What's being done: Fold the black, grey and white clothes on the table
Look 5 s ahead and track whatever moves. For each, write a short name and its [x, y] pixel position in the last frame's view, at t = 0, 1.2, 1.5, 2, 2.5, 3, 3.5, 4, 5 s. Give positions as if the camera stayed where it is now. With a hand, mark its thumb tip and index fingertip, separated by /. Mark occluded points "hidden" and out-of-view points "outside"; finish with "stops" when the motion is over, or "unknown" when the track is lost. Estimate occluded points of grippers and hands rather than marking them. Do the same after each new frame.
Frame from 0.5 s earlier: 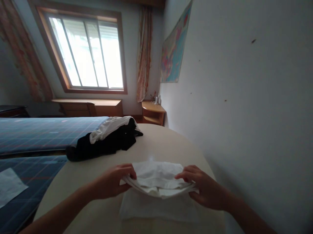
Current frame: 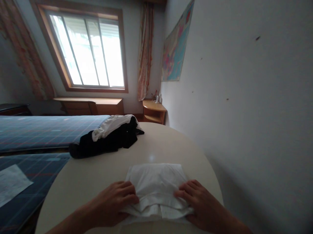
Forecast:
folded white garment: [157, 192] [160, 193] [159, 191] [145, 198] [144, 184] [140, 185] [143, 177] [168, 153] [179, 139]
left hand: [127, 211]/[138, 204] [132, 166]/[132, 166] [131, 157]/[131, 167] [134, 165]/[133, 163] [125, 156]/[126, 155] [140, 173]/[140, 159] [132, 173]/[137, 162] [130, 170]/[131, 160] [133, 173]/[135, 162]
right hand: [191, 213]/[175, 199] [135, 205]/[137, 201] [130, 195]/[129, 196] [158, 168]/[156, 168] [164, 158]/[165, 161] [145, 174]/[145, 159] [134, 222]/[128, 186] [154, 158]/[157, 150] [161, 140]/[166, 136]

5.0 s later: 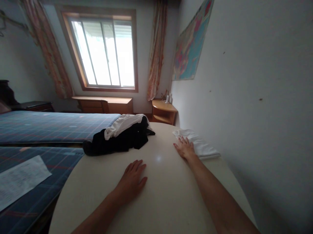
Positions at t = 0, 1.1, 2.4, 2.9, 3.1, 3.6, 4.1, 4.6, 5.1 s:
folded white garment: [197, 144] [214, 157] stops
crumpled greyish-white shirt: [123, 123] [123, 123] [160, 154] [163, 179] [161, 180] [162, 176] [158, 163] [158, 167] [161, 193]
left hand: [144, 177]/[146, 165] [132, 146]/[132, 140] [154, 171]/[152, 150] [163, 176]/[164, 177] [150, 157]/[151, 162] [151, 169]/[151, 154] [141, 152]/[140, 151] [144, 157]/[140, 148] [154, 180]/[156, 176]
right hand: [174, 144]/[178, 139] [172, 160]/[175, 152] [176, 165]/[175, 170] [169, 165]/[166, 154] [165, 171]/[159, 172] [169, 166]/[164, 167] [184, 156]/[179, 146] [173, 164]/[172, 150] [170, 186]/[169, 183]

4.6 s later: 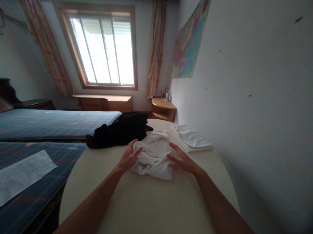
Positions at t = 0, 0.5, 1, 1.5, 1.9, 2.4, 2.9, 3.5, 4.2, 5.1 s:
crumpled greyish-white shirt: [155, 156] [156, 175] [156, 168] [151, 158] [151, 163] [155, 153] [152, 144] [156, 150] [160, 150] [154, 155]
left hand: [142, 148]/[139, 141] [151, 167]/[153, 164] [150, 167]/[152, 151] [143, 150]/[137, 138] [140, 156]/[144, 150] [147, 155]/[147, 150] [122, 137]/[122, 137] [142, 152]/[143, 145] [148, 154]/[150, 154] [143, 151]/[146, 147]
right hand: [168, 154]/[169, 143] [164, 171]/[164, 169] [161, 162]/[161, 149] [169, 149]/[166, 144] [160, 170]/[156, 165] [174, 150]/[172, 145] [186, 140]/[185, 138] [172, 155]/[167, 144] [178, 142]/[178, 142] [164, 159]/[163, 154]

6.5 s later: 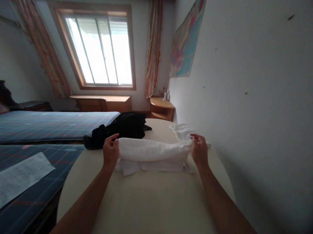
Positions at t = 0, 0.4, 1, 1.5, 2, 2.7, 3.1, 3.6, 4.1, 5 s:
crumpled greyish-white shirt: [154, 155] [151, 157] [157, 182] [158, 174] [159, 177] [165, 174] [166, 175] [163, 176] [162, 173] [161, 172]
left hand: [117, 139]/[118, 134] [138, 152]/[141, 147] [143, 157]/[146, 153] [141, 148]/[142, 148] [145, 155]/[142, 161] [144, 155]/[148, 158] [147, 163]/[147, 149] [138, 154]/[139, 154] [139, 151]/[138, 152] [138, 149]/[138, 151]
right hand: [194, 138]/[190, 135] [166, 160]/[164, 157] [163, 155]/[162, 153] [169, 146]/[168, 144] [164, 155]/[165, 148] [188, 138]/[187, 136] [181, 140]/[180, 138] [177, 144]/[176, 140] [180, 140]/[179, 140] [178, 140]/[178, 143]

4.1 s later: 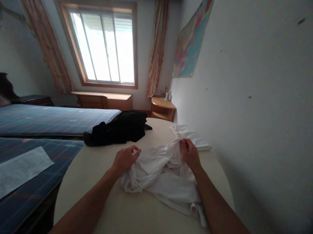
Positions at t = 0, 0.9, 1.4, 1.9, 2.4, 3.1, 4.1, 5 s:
crumpled greyish-white shirt: [161, 173] [160, 172] [158, 172] [159, 170] [155, 154] [151, 149] stops
left hand: [138, 150]/[138, 151] [137, 148]/[138, 150] [124, 138]/[123, 136] [145, 157]/[144, 150] [132, 145]/[132, 143] [130, 143]/[130, 143] [136, 160]/[138, 158] [146, 172]/[147, 169]
right hand: [180, 141]/[180, 141] [178, 141]/[178, 144] [172, 151]/[174, 158] [170, 157]/[170, 149] [177, 144]/[180, 135] [173, 154]/[170, 153] [179, 143]/[176, 142] [179, 148]/[177, 147]

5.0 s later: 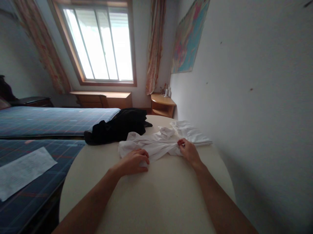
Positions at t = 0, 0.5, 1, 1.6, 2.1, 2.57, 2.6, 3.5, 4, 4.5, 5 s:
left hand: [147, 168]/[148, 165] [142, 150]/[143, 151] [143, 155]/[147, 155] [142, 153]/[148, 148] [150, 157]/[151, 153] [151, 158]/[153, 158] [151, 158]/[154, 158] [149, 152]/[152, 152] [144, 157]/[152, 149] [153, 166]/[153, 157] [152, 163]/[152, 159]
right hand: [180, 144]/[177, 143] [164, 158]/[158, 153] [163, 154]/[159, 154] [160, 152]/[159, 152] [162, 147]/[160, 148] [162, 147]/[161, 148] [162, 147]/[161, 148] [161, 149]/[159, 150] [167, 142]/[165, 143] [171, 140]/[169, 140] [172, 140]/[171, 140]

